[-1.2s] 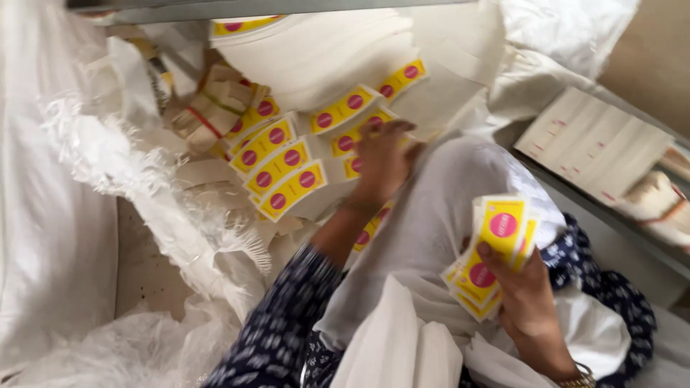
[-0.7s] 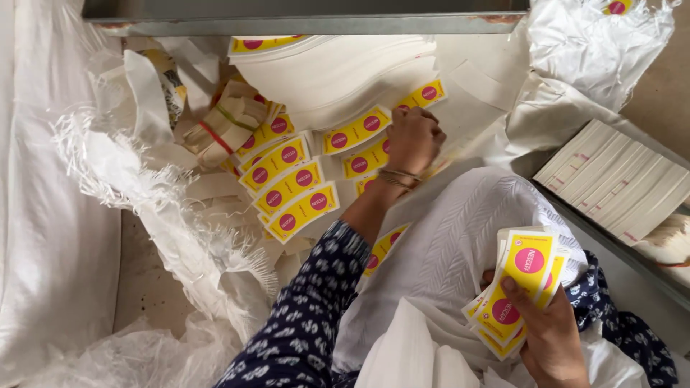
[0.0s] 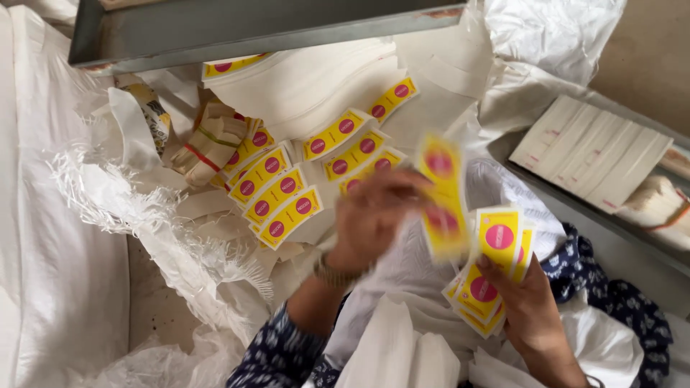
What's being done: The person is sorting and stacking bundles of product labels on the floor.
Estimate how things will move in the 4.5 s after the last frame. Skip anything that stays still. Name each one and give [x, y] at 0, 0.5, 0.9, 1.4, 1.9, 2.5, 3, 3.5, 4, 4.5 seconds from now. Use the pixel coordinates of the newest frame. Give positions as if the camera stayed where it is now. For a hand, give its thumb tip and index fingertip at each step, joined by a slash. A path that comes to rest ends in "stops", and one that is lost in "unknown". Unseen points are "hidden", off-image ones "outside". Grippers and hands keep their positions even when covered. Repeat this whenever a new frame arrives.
bunch of yellow and pink labels: [492, 267] [487, 282] [502, 277] [512, 275] [513, 275] [561, 265] [545, 263] [465, 298] [490, 297] [470, 291]
yellow label with pink circles: [441, 196] [491, 256] hidden hidden hidden hidden hidden hidden hidden hidden
yellow label with pink circles: [371, 248] [371, 248] [371, 248] [382, 245] [354, 240] [445, 264] [451, 269] [437, 236] [454, 243] [378, 196]
left hand: [408, 194]/[422, 197] [503, 274]/[511, 284] [376, 228]/[369, 222] [372, 263]/[368, 242] [329, 229]/[329, 214] [433, 285]/[460, 241] [437, 254]/[444, 251] [419, 229]/[414, 213] [419, 262]/[429, 229] [357, 199]/[370, 195]
right hand: [482, 261]/[486, 240] [517, 259]/[499, 233] [489, 282]/[490, 255] [497, 277]/[501, 252] [499, 277]/[506, 251] [548, 261]/[557, 242] [530, 265]/[535, 241] [464, 318]/[459, 283] [489, 317]/[476, 271] [461, 304]/[459, 267]

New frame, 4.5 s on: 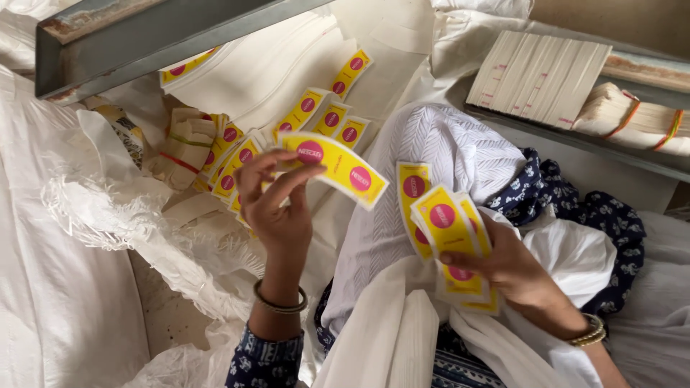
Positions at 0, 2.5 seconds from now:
bunch of yellow and pink labels: [455, 246] outside
left hand: [316, 175]/[324, 167] [363, 116]/[357, 91]
right hand: [446, 260]/[442, 225] outside

